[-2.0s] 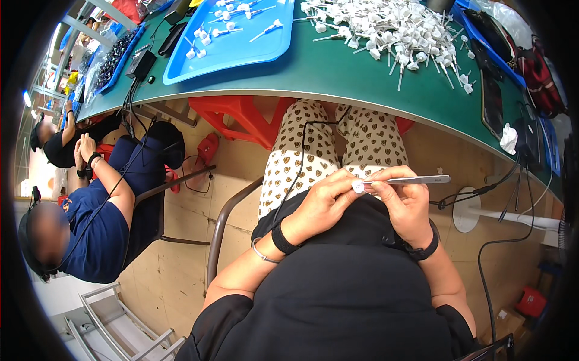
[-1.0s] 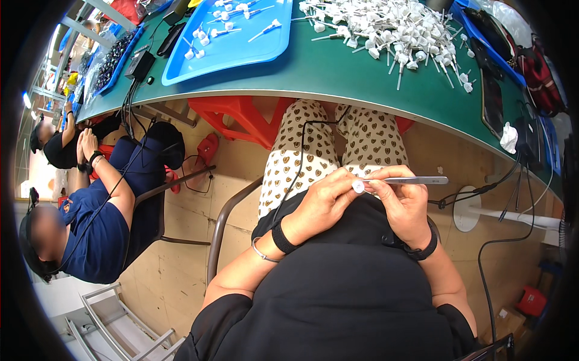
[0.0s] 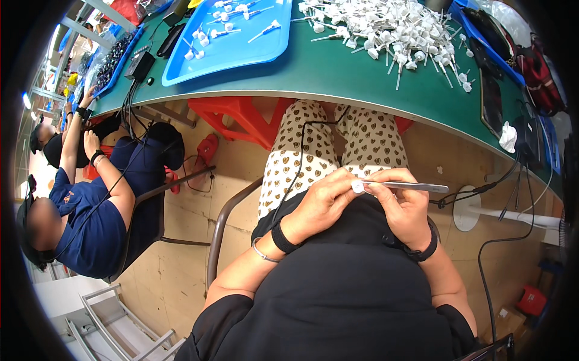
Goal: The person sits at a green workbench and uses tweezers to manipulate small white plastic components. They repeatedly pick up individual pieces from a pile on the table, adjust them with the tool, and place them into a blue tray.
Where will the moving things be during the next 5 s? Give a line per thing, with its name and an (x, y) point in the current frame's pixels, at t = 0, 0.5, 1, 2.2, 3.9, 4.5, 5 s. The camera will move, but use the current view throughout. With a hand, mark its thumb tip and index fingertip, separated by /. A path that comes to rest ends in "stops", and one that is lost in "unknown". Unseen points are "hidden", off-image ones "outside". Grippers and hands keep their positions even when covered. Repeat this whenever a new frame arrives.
metal tweezers: (405, 186) (403, 186) (403, 183) (407, 183) (413, 177) (422, 176) (419, 183)
white plastic stemmed component: hidden hidden hidden hidden hidden (349, 53) (361, 175)
left hand: (361, 192)/(363, 185) (360, 191)/(362, 185) (359, 191)/(362, 185) (360, 194)/(366, 187) (334, 52)/(336, 48) (350, 66)/(348, 67) (359, 181)/(362, 175)
right hand: (370, 187)/(372, 180) (369, 186)/(371, 180) (369, 184)/(371, 179) (371, 189)/(374, 179) (383, 179)/(386, 172) (386, 175)/(387, 168) (385, 181)/(390, 169)

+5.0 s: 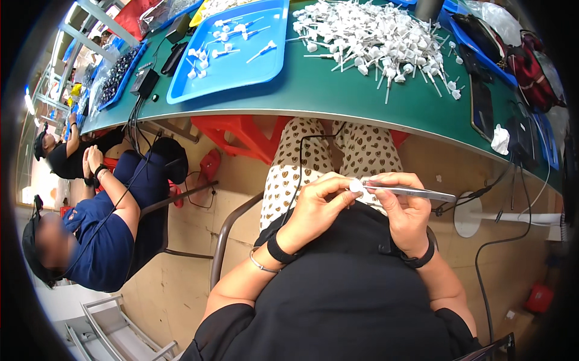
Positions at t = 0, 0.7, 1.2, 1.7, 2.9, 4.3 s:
metal tweezers: (410, 191) (400, 195) (398, 196) (399, 194) (399, 195) (395, 193)
left hand: (354, 192)/(357, 186) (354, 198)/(352, 194) (355, 199)/(352, 195) (353, 198)/(350, 197) stops
right hand: (377, 191)/(381, 179) (365, 195)/(369, 187) (364, 194)/(368, 188) (366, 193)/(368, 187) (365, 196)/(368, 188) (363, 194)/(365, 191)

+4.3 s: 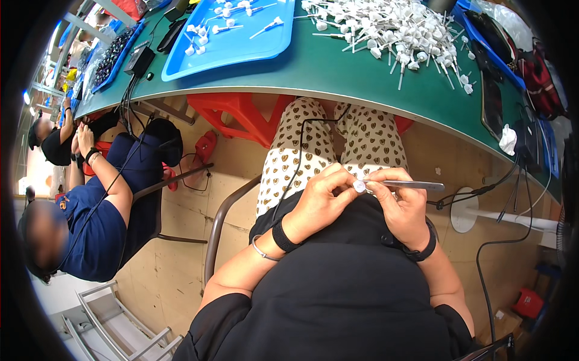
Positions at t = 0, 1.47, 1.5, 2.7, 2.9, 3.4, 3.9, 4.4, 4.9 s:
metal tweezers: (404, 184) (404, 192) (404, 192) (392, 197) (411, 176) (423, 175) (428, 179) (430, 176) (416, 186)
white plastic stemmed component: (359, 186) (360, 185) (360, 185) (358, 188) (358, 184) (211, 29) hidden hidden hidden
white plastic stemmed component: hidden hidden hidden hidden hidden hidden hidden (359, 122) (354, 168)
left hand: (359, 189)/(353, 188) (359, 187)/(354, 187) (359, 187)/(354, 187) (357, 191)/(355, 188) (358, 187)/(359, 186) (227, 30)/(221, 15) (404, 74)/(389, 66) (364, 131)/(365, 129) (355, 175)/(363, 163)
right hand: (370, 184)/(373, 180) (366, 187)/(372, 182) (366, 187)/(372, 182) (363, 191)/(366, 188) (378, 179)/(379, 172) (392, 175)/(394, 165) (397, 176)/(400, 167) (399, 174)/(402, 161) (381, 185)/(386, 171)

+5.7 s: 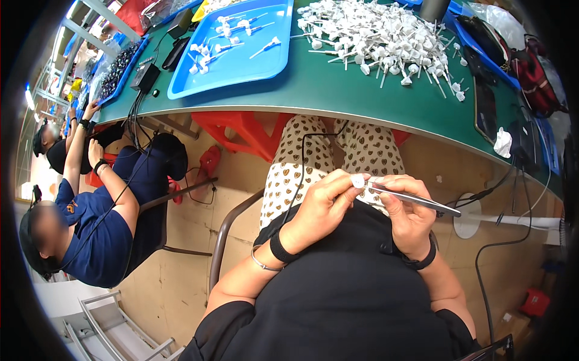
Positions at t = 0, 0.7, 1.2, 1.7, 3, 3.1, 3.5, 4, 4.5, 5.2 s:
left hand: (359, 189)/(368, 175) (359, 196)/(369, 181) (359, 196)/(365, 184) stops

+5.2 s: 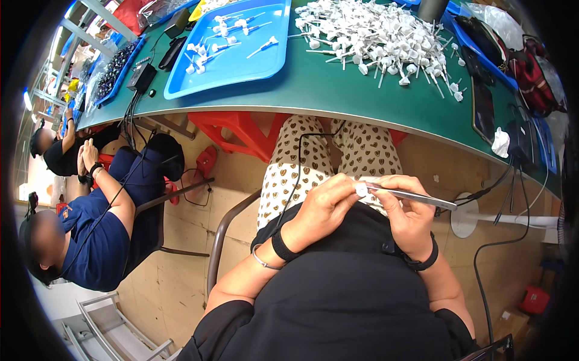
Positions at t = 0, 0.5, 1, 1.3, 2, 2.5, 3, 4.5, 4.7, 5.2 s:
metal tweezers: (412, 196) (407, 197) (408, 198) (401, 208) (405, 203) (404, 204) (406, 194) (408, 194) (406, 197) (404, 189)
right hand: (376, 192)/(379, 183) (371, 193)/(374, 186) (370, 195)/(373, 189) (363, 199)/(369, 194) (367, 199)/(373, 190) (365, 199)/(372, 192) (369, 194)/(373, 188) (376, 193)/(379, 184) (370, 196)/(374, 186) (373, 191)/(374, 184)

